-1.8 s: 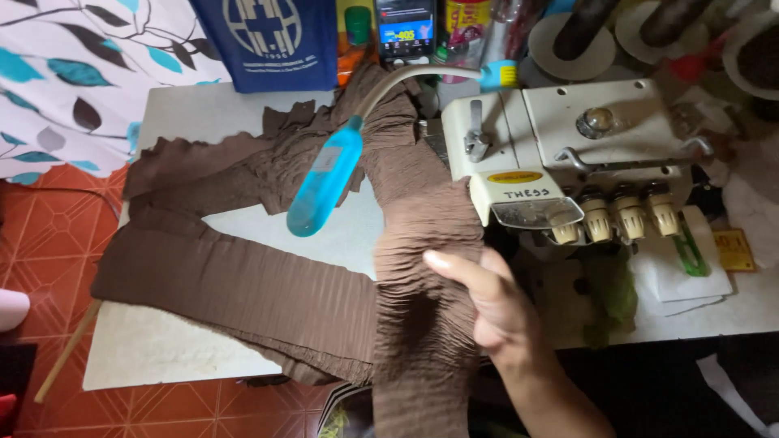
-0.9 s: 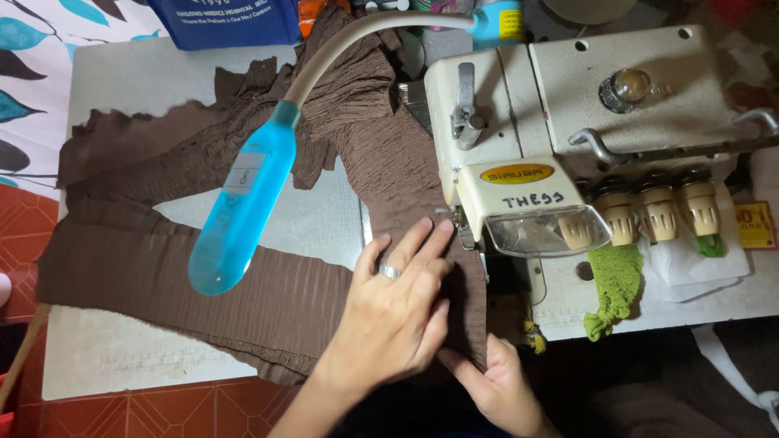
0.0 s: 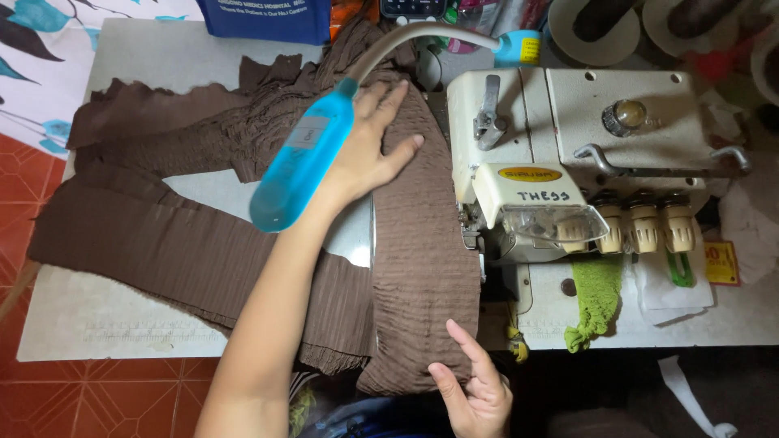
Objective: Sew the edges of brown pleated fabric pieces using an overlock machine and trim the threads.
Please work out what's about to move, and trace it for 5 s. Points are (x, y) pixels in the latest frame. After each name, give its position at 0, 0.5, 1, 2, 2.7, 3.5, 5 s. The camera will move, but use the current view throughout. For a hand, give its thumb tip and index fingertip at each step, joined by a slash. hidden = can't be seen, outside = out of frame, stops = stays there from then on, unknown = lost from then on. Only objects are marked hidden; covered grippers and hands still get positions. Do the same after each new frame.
brown pleated fabric strip: (424, 249) (417, 225) (400, 181) (413, 188) (413, 188) (413, 188) hidden
brown pleated fabric strip: (189, 262) (189, 262) (189, 262) (205, 281) (420, 423) (446, 343) (439, 273)
left hand: (416, 137)/(401, 85) (450, 324)/(451, 276) (442, 263)/(430, 200) (357, 341)/(340, 347) (418, 368)/(438, 357) (444, 286)/(454, 282) (443, 175)/(411, 113)
right hand: (434, 365)/(454, 325) (448, 349)/(469, 310) (452, 307)/(458, 277) (428, 347)/(417, 329) (420, 424)/(396, 385) (483, 330)/(443, 315) (449, 380)/(481, 339)

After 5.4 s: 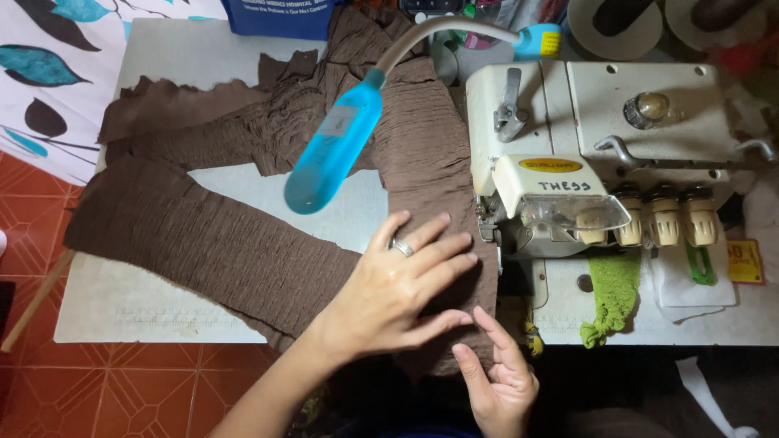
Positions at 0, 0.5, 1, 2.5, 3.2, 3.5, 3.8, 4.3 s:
brown pleated fabric strip: (436, 219) (435, 214) (416, 187) (418, 158) (418, 158) (418, 158) (418, 158) hidden
brown pleated fabric strip: (219, 249) (219, 249) (219, 249) (327, 371) (446, 299) (448, 308) (456, 306) (440, 266)
left hand: (467, 310)/(471, 257) (458, 242)/(447, 160) (431, 160)/(407, 91) (429, 430)/(417, 428) (465, 320)/(466, 268) (463, 295)/(466, 242) (462, 287)/(468, 235) (456, 218)/(448, 158)
right hand: (457, 349)/(480, 314) (463, 318)/(483, 284) (465, 280)/(465, 252) (288, 282)/(274, 274) (445, 328)/(433, 308) (440, 336)/(428, 331) (444, 344)/(439, 326) (442, 358)/(487, 311)

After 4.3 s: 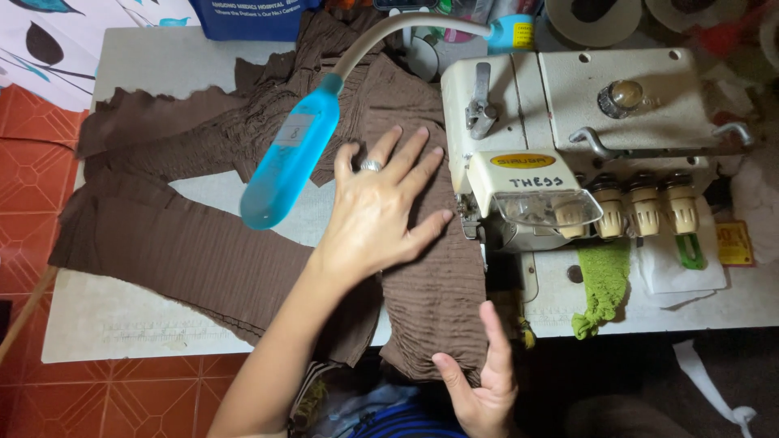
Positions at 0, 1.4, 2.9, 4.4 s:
brown pleated fabric strip: (432, 262) (396, 187) stops
brown pleated fabric strip: (201, 258) (201, 258) (296, 336) (447, 313)
left hand: (447, 212)/(436, 149) (439, 253)/(422, 190) (360, 403)/(378, 386) (465, 274)/(453, 206)
right hand: (439, 355)/(484, 305) (452, 296)/(460, 264) (377, 399)/(349, 316) (440, 381)/(435, 364)

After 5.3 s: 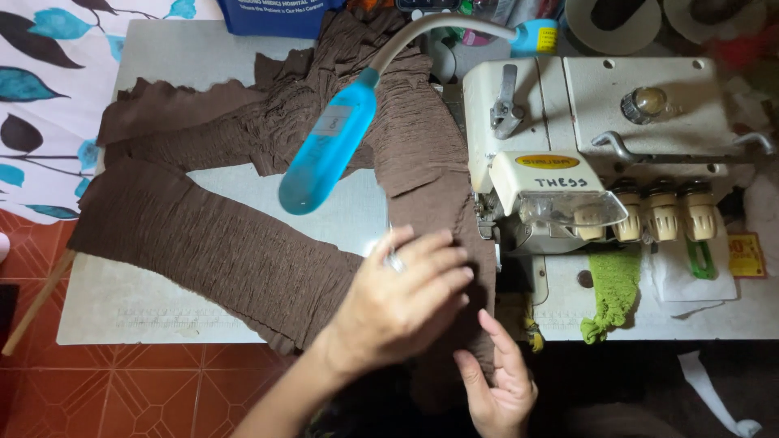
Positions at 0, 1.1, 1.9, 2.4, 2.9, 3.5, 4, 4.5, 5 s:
brown pleated fabric strip: (438, 225) (422, 178) (424, 169) (424, 169) (424, 169) (424, 169) hidden hidden hidden
brown pleated fabric strip: (213, 249) (213, 249) (228, 251) (322, 342) (444, 288) (461, 320) (457, 293) (449, 239) (452, 223)
left hand: (455, 282)/(459, 272) (429, 180)/(407, 116) (319, 314)/(320, 315) outside (471, 390)/(485, 341) (476, 306)/(483, 258) (474, 248)/(462, 186) (442, 146)/(410, 91) (479, 332)/(485, 294)
right hand: (458, 352)/(485, 318) (461, 275)/(466, 245) (419, 327)/(395, 315) (263, 238)/(248, 240) (462, 307)/(449, 308) (456, 343)/(451, 316) (457, 360)/(484, 322) (459, 354)/(473, 323) (473, 344)/(491, 312)

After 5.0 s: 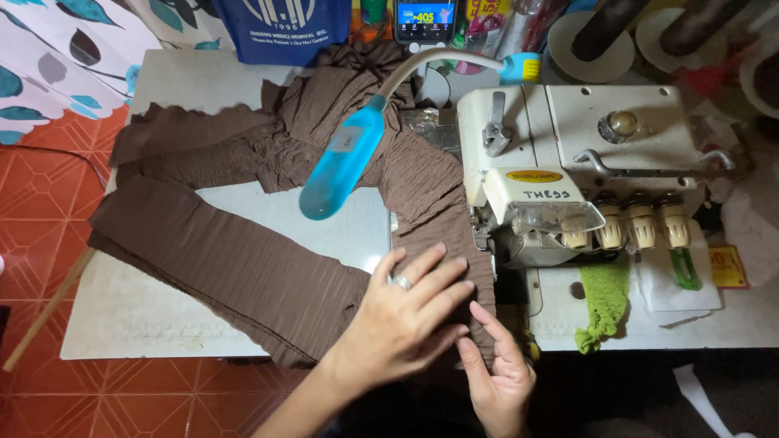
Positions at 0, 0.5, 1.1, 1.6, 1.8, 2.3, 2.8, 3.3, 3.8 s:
brown pleated fabric strip: (438, 225) (419, 185) (411, 185) (414, 180) stops
brown pleated fabric strip: (231, 262) (231, 262) (231, 262) (230, 260) (222, 259) (201, 248) (376, 323) (433, 307) (434, 314)
brown pleated fabric strip: hidden hidden hidden hidden hidden (283, 282) (238, 267) stops
left hand: (463, 322)/(467, 287) (455, 265)/(443, 199) (410, 200)/(385, 142) (337, 326)/(325, 333) (303, 312)/(302, 310) (137, 240)/(146, 232) (464, 374)/(450, 390) (444, 235)/(433, 234) (460, 264)/(455, 237)
right hand: (461, 341)/(477, 310) (460, 304)/(467, 270) (451, 295)/(454, 258) (411, 340)/(402, 324) (399, 339)/(395, 315) (331, 350)/(332, 324) (498, 379)/(417, 382) (433, 368)/(421, 343) (430, 377)/(418, 357)

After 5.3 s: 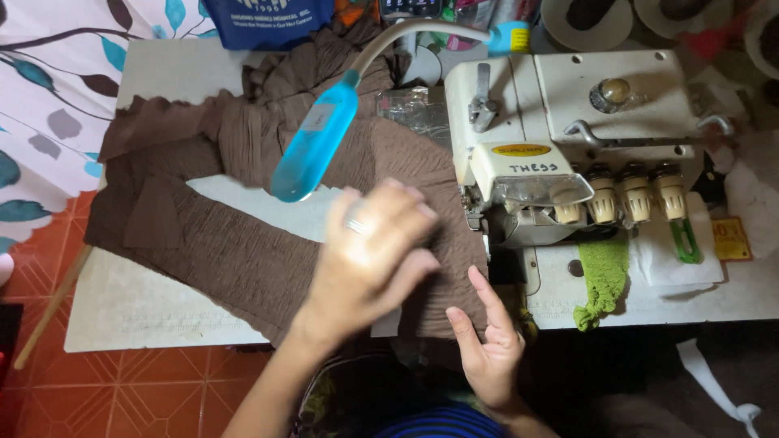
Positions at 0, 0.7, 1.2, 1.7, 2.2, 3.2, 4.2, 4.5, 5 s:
brown pleated fabric strip: (432, 225) (398, 193) (409, 183) (409, 183) (409, 183) hidden hidden hidden hidden
brown pleated fabric strip: (231, 255) (231, 255) (259, 266) (350, 370) (446, 281) (452, 303) (441, 252) (447, 245) (426, 208)
left hand: (423, 241)/(421, 212) (445, 238)/(422, 177) (360, 318)/(345, 322) outside (487, 411)/(505, 378) (467, 292)/(474, 243) (408, 142)/(382, 94) (426, 265)/(427, 223) (449, 278)/(436, 205)
right hand: (455, 311)/(476, 273) (457, 286)/(460, 249) (444, 343)/(436, 319) (333, 291)/(308, 308) (453, 298)/(437, 269) (448, 363)/(448, 345) (455, 360)/(472, 326) (465, 347)/(477, 315) (465, 319)/(474, 284)

